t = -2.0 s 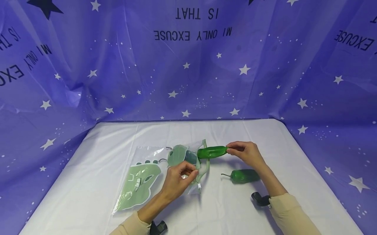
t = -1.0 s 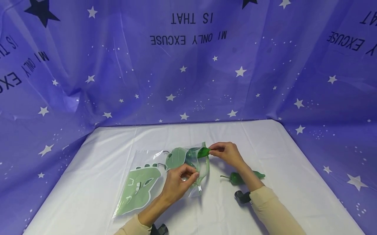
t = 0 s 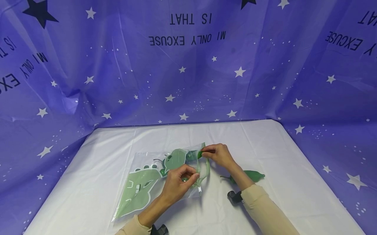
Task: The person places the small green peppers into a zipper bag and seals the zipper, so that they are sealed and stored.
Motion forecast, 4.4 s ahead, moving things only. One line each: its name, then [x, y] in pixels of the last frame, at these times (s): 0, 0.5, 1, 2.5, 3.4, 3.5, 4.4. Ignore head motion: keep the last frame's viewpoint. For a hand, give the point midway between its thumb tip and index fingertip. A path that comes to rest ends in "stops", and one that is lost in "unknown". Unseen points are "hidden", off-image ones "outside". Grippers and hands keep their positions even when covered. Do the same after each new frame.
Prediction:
small green pepper: [249, 176] [249, 176] [249, 176] [247, 177] [247, 178] [246, 177] [245, 168]
right hand: [201, 153] [200, 154] [204, 155] [257, 174] [258, 176] [258, 176] [261, 165]

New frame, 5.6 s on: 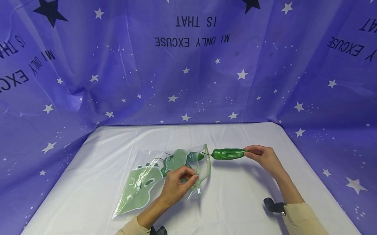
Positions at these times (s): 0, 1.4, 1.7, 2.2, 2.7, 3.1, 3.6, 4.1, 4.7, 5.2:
small green pepper: [229, 154] [199, 163] [196, 162] [192, 161] [191, 161] stops
right hand: [245, 153] [215, 160] [211, 159] [208, 157] [205, 157] stops

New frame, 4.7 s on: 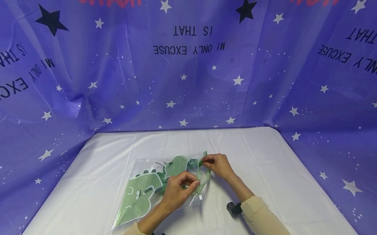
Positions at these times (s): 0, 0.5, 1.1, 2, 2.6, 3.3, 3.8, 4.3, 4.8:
clear zipper bag with green dinosaur print: [163, 185] [163, 185] [163, 186] [175, 175] [184, 163] stops
small green pepper: hidden hidden hidden [193, 153] [201, 146] [204, 150] stops
small green pepper: [188, 165] [188, 168] [188, 168] [186, 164] [192, 157] [194, 157] stops
left hand: [197, 183] [197, 183] [198, 188] [202, 216] [200, 194] [204, 192] [207, 195] [209, 196] [209, 200]
right hand: [201, 164] [203, 163] [206, 159] [208, 150] [218, 145] [218, 171] [215, 194] [215, 196] [218, 188]

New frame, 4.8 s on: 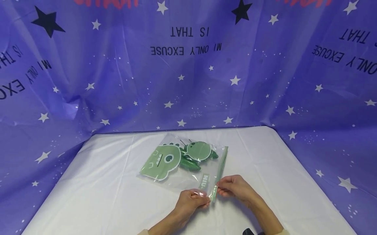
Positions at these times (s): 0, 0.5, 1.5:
clear zipper bag with green dinosaur print: [184, 163] [184, 169] [181, 176]
small green pepper: [204, 151] [205, 156] [204, 161]
small green pepper: [194, 159] [193, 163] [193, 169]
left hand: [208, 199] [202, 206] [204, 217]
right hand: [216, 187] [222, 168] [228, 155]

